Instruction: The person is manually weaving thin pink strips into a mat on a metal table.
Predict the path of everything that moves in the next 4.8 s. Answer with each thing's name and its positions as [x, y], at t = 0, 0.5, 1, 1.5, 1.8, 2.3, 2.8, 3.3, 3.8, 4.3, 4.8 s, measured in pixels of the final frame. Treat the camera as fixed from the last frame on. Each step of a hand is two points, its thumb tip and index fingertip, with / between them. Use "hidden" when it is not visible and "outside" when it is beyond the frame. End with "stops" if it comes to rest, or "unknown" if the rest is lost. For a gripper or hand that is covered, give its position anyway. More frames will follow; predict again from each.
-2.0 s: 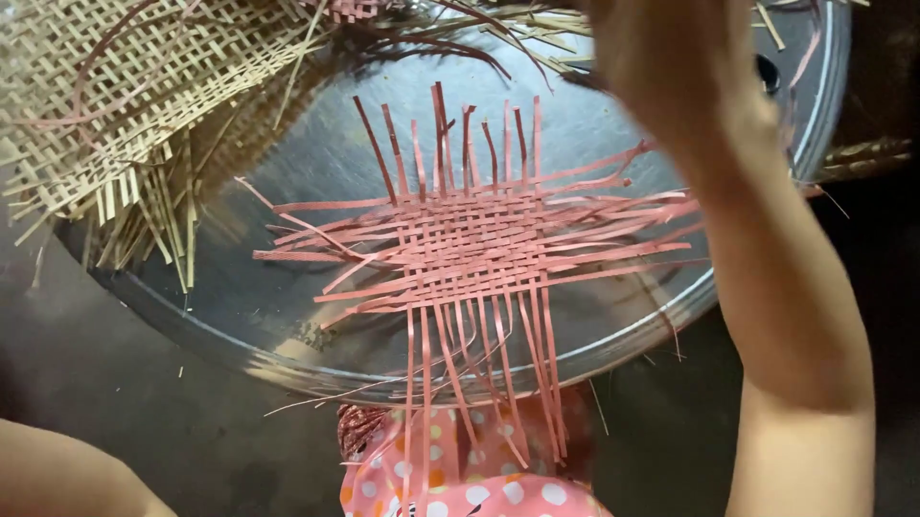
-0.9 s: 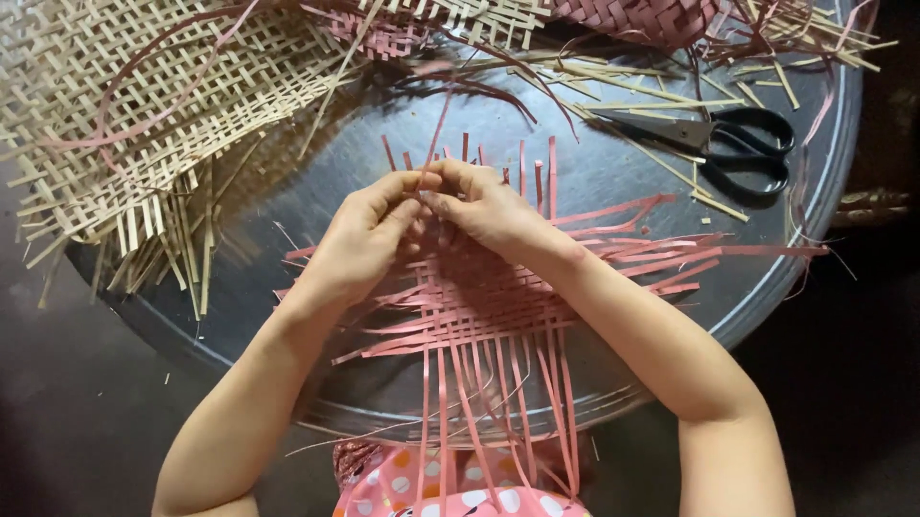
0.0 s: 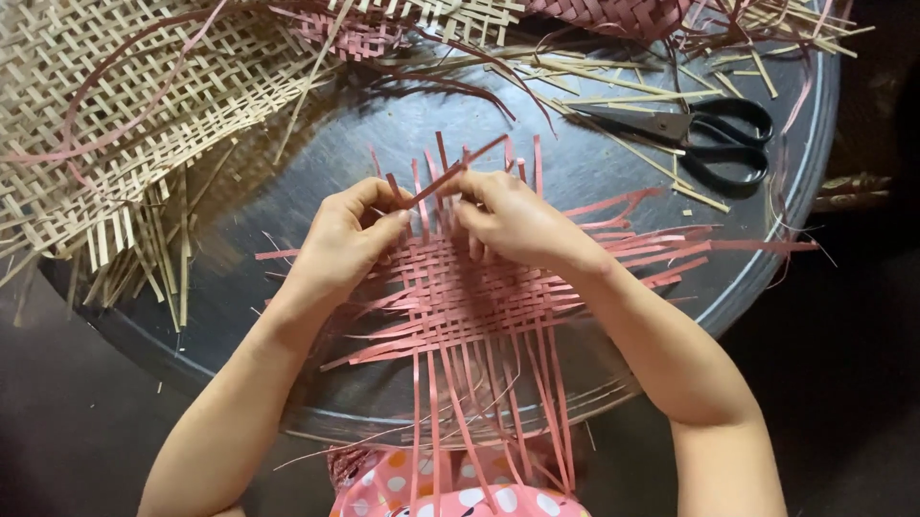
right hand: [454, 207]/[431, 205] [434, 207]/[420, 212] [449, 214]/[438, 214] [440, 211]/[458, 240] [425, 219]/[409, 206] [440, 207]/[429, 205] [466, 228]/[429, 216] [447, 227]/[431, 228] [447, 227]/[429, 222] [480, 214]/[459, 208] [461, 189]/[457, 186]

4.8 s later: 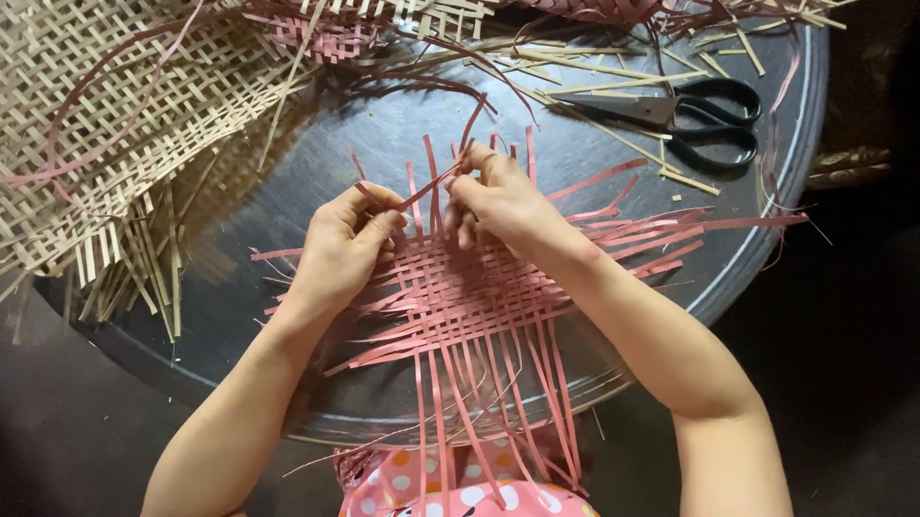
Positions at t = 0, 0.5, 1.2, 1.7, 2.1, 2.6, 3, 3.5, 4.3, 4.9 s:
thin pink strip: [407, 203] [407, 202] [410, 208] [409, 202] [407, 201] [406, 209] [403, 208] [397, 229] [380, 226] [380, 230]
left hand: [397, 215]/[407, 205] [395, 213]/[408, 203] [401, 218]/[411, 209] [397, 212]/[409, 203] [399, 208]/[407, 199] [393, 215]/[407, 212] [381, 224]/[371, 179] [476, 235]/[481, 192] [474, 223]/[483, 218] [470, 220]/[476, 217]
right hand: [446, 186]/[442, 183] [481, 201]/[457, 193] [485, 192]/[469, 163] [472, 197]/[462, 199] [479, 203]/[471, 203] [478, 189]/[481, 162] [498, 179]/[489, 175] [508, 188]/[495, 187] [531, 224]/[520, 216] [497, 201]/[494, 195]

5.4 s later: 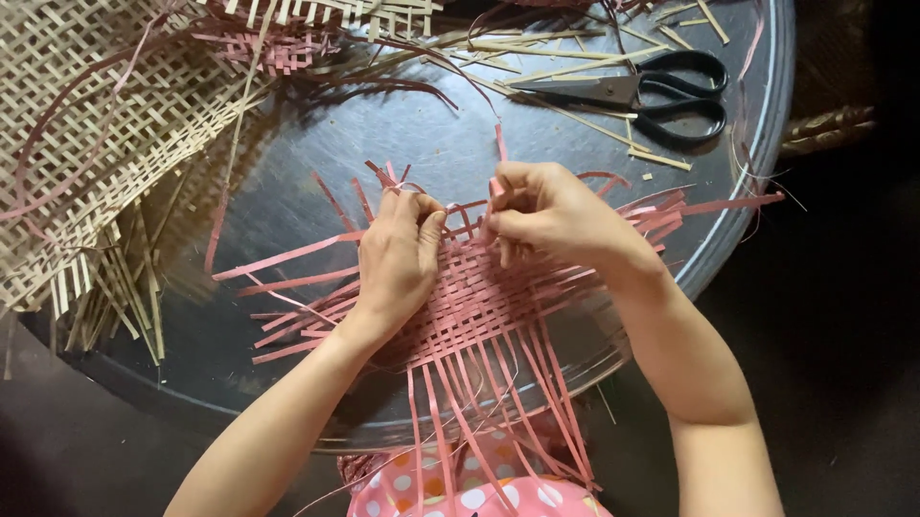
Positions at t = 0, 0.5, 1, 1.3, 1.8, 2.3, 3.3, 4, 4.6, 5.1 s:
thin pink strip: [352, 236] [350, 239] [350, 241] [353, 242] [340, 241] [346, 238] [399, 218] stops
left hand: [439, 214]/[436, 214] [442, 215]/[438, 214] [441, 216]/[437, 217] [444, 216]/[438, 217] [440, 214]/[432, 213] [439, 213]/[432, 211] [468, 261]/[506, 231] [486, 274]/[529, 257] [475, 276]/[533, 272] [486, 273]/[524, 272]
right hand: [490, 221]/[488, 218] [516, 220]/[497, 224] [501, 184]/[493, 151] [512, 208]/[506, 200] [491, 241]/[473, 238] [489, 204]/[483, 211] [514, 334]/[531, 286] [514, 321]/[529, 282] [518, 316]/[535, 291] [511, 312]/[519, 290]

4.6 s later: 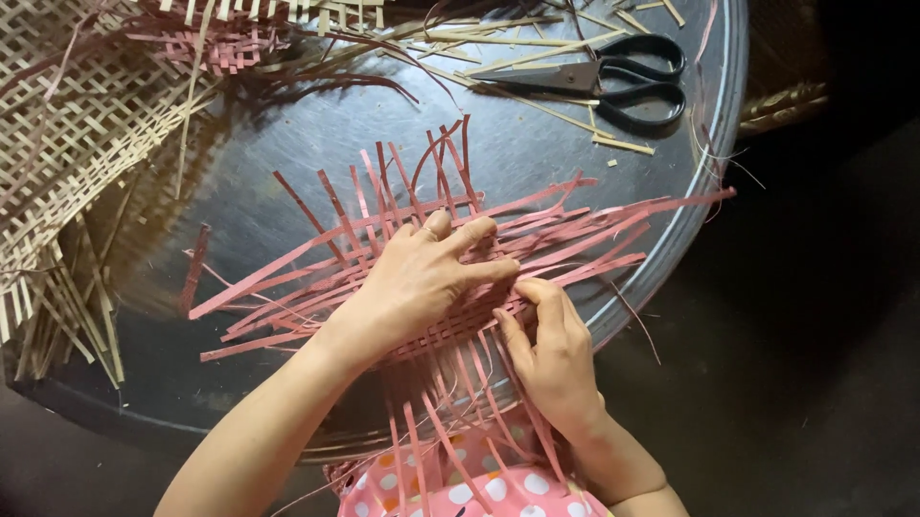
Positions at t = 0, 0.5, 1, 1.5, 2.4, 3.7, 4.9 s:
pink woven mat: [436, 287] [430, 285] [427, 283] [425, 282] [428, 288] [427, 293] [416, 289]
left hand: [456, 274]/[515, 267] [467, 271]/[505, 268] [424, 330]/[453, 297] [415, 314]/[377, 263] [418, 337]/[383, 268] [418, 331]/[390, 247] [417, 331]/[390, 240]
right hand: [502, 313]/[517, 286] [494, 310]/[501, 286] [492, 230]/[497, 205] [493, 194]/[490, 201] [531, 187]/[524, 198] [439, 243]/[433, 210] [427, 248]/[422, 212]

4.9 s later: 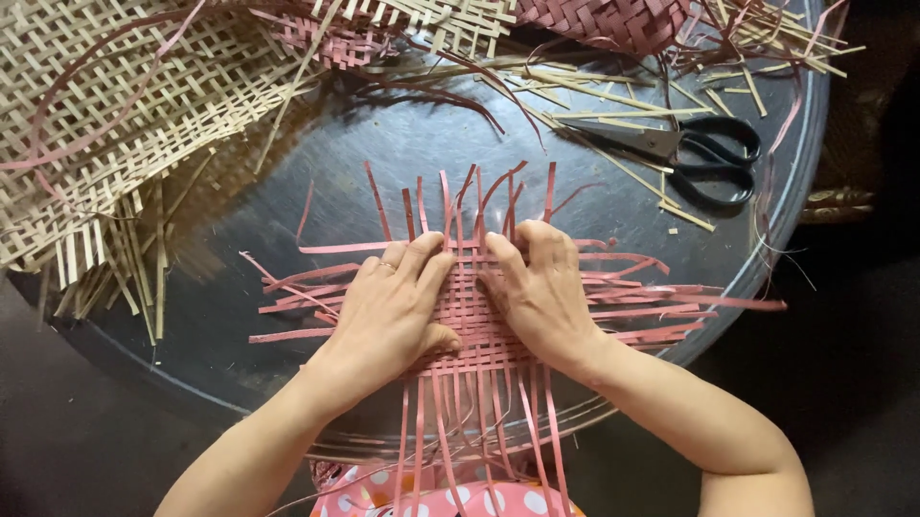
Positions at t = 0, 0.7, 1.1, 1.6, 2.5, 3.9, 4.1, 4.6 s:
thin pink strip: [446, 244] [440, 243] [442, 246] [449, 251] [452, 260] stops
left hand: [457, 350]/[453, 257] [449, 269]/[450, 240] [452, 276]/[451, 243] [466, 312]/[456, 252] [449, 322]/[438, 260] [454, 322]/[440, 273] [454, 324]/[439, 274] [453, 331]/[446, 281]
right hand: [483, 271]/[489, 237] [492, 276]/[467, 245] [493, 275]/[468, 245] [490, 278]/[471, 250] [489, 280]/[471, 259] [477, 279]/[474, 272] stops

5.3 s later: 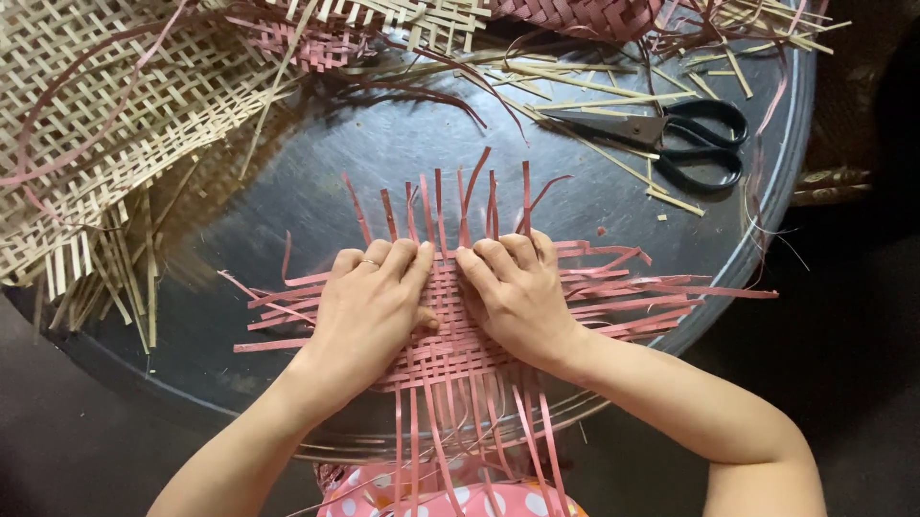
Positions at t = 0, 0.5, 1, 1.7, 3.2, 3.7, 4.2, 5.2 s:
pink woven mat: [453, 320] [457, 317] [402, 354] [315, 402] [441, 318] [446, 314] [446, 306] [431, 306]
thin pink strip: [441, 256] [454, 254] [382, 282] hidden [437, 261] [439, 258] [435, 251] [421, 250]
left hand: [450, 325]/[429, 248] [440, 307]/[450, 261] [391, 355]/[384, 277] [300, 394]/[265, 352] [433, 322]/[456, 267] [429, 299]/[449, 268] [446, 374]/[423, 345] [419, 341]/[407, 283]
right hand: [468, 277]/[461, 254] [469, 299]/[467, 258] [412, 301]/[403, 291] [305, 365]/[297, 364] [473, 293]/[487, 257] [527, 312]/[511, 296] [500, 284]/[508, 286] [419, 312]/[430, 277]

